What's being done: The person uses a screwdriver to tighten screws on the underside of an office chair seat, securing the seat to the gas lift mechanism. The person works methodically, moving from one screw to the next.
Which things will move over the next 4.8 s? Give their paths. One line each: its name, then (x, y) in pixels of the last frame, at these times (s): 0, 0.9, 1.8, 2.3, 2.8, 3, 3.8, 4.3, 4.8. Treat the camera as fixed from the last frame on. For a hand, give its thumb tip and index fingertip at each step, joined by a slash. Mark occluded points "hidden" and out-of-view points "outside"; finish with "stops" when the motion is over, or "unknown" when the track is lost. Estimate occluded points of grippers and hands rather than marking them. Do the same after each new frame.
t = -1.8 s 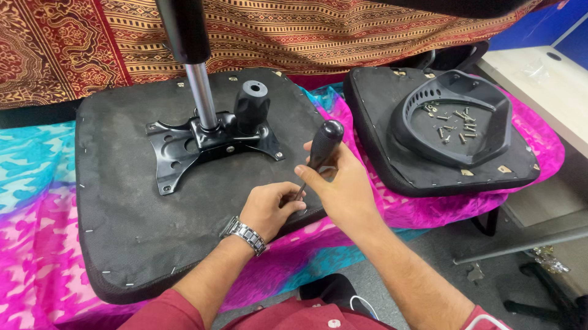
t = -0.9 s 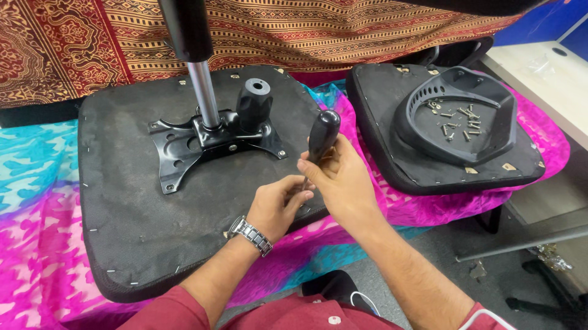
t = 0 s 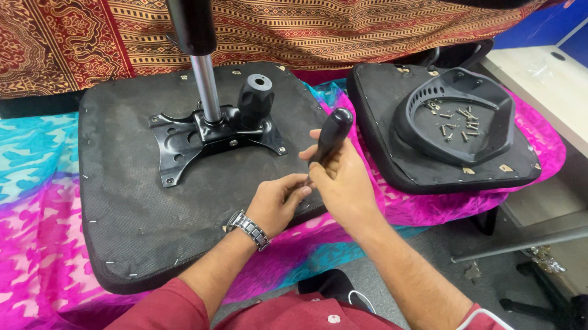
right hand: (311, 167)/(314, 135) (307, 166)/(310, 139) (307, 167)/(314, 140) (303, 171)/(313, 151) (306, 168)/(315, 144) (314, 159)/(321, 129) (312, 163)/(321, 140) (314, 164)/(318, 138) (311, 162)/(316, 138)

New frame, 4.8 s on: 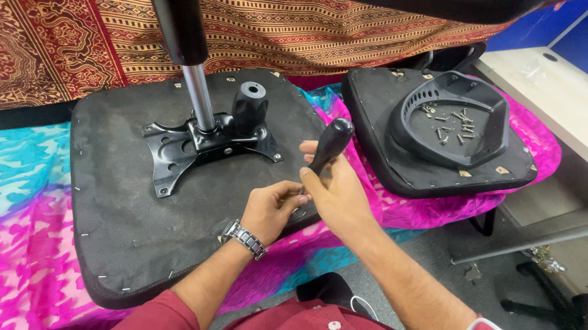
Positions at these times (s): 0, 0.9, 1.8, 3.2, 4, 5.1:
black-handled screwdriver: (330, 148) (333, 151) (331, 156) (327, 148) (317, 147) (331, 144)

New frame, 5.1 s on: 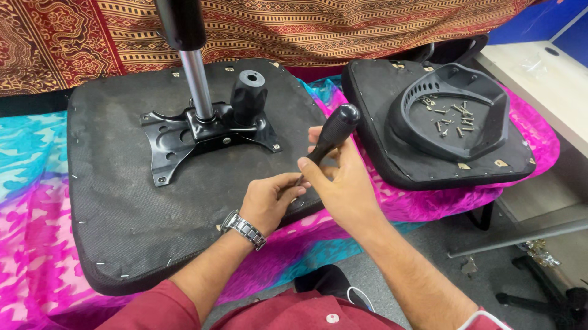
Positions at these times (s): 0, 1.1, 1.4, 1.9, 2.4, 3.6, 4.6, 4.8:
right hand: (305, 164)/(317, 134) (305, 164)/(311, 135) (304, 165)/(315, 141) (311, 158)/(319, 132) (314, 157)/(323, 128) (315, 154)/(325, 120) (314, 159)/(324, 136) (318, 157)/(328, 125)

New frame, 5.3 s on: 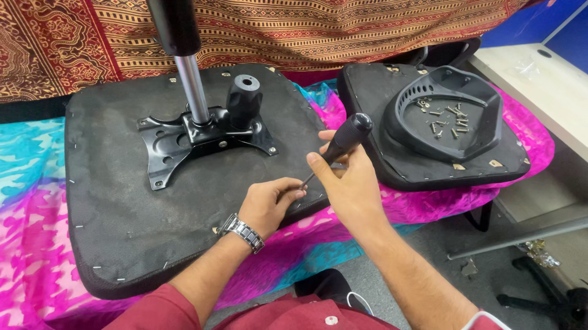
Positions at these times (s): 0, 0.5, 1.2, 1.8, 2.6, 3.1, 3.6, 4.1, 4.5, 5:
black-handled screwdriver: (342, 142) (336, 142) (335, 142) (338, 137) (349, 149) (356, 174) (365, 195) (418, 188) (441, 163) (451, 135)
silver screw: hidden hidden hidden hidden hidden (300, 190) (337, 196) (382, 197) (406, 176) (423, 140)
left hand: (301, 192)/(302, 184) (298, 193)/(297, 187) (298, 190)/(300, 182) (300, 191)/(303, 181) (297, 193)/(298, 181) (300, 176)/(298, 169) (328, 192)/(330, 184) (384, 199)/(383, 197) (410, 169)/(403, 165) (427, 135)/(423, 132)
right hand: (313, 163)/(324, 141) (311, 162)/(324, 132) (310, 162)/(321, 144) (312, 157)/(327, 127) (317, 164)/(326, 140) (335, 183)/(335, 173) (348, 200)/(347, 198) (403, 192)/(400, 195) (427, 169)/(423, 168) (440, 136)/(435, 136)

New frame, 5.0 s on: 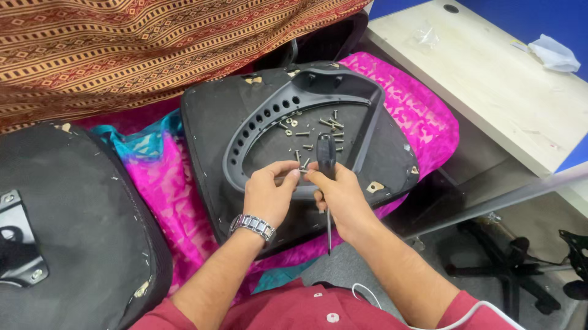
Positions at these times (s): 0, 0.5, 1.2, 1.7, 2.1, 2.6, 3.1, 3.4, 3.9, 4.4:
black-handled screwdriver: (326, 167) (322, 156) (298, 167) (211, 206) (155, 230) (142, 230) (109, 244) (113, 239) (119, 233) (117, 232)
silver screw: (302, 171) (304, 163) (266, 165) stops
left hand: (295, 172)/(296, 165) (301, 163)/(295, 153) (253, 205)/(257, 196) (148, 278)/(154, 264) (128, 280)/(135, 269) (133, 285)/(137, 272) (140, 280)/(142, 267) (144, 281)/(141, 269) (147, 282)/(136, 273) (140, 277)/(140, 261)
right hand: (310, 173)/(310, 169) (311, 161)/(309, 160) (289, 164)/(279, 177) (184, 225)/(191, 217) (126, 256)/(138, 240) (117, 258)/(130, 240) (93, 275)/(99, 247) (99, 279)/(108, 242) (111, 273)/(113, 241) (111, 269)/(115, 235)

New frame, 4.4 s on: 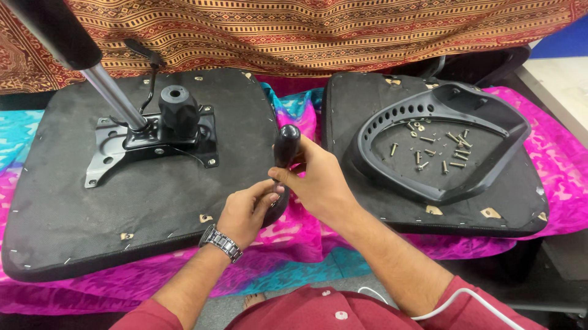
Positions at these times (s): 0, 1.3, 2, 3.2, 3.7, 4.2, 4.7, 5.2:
right hand: (273, 175)/(281, 153) (279, 168)/(283, 141) (274, 172)/(277, 146) (271, 174)/(276, 145) (275, 173)/(276, 147) (264, 183)/(265, 155) (271, 172)/(269, 151) (261, 184)/(264, 156)

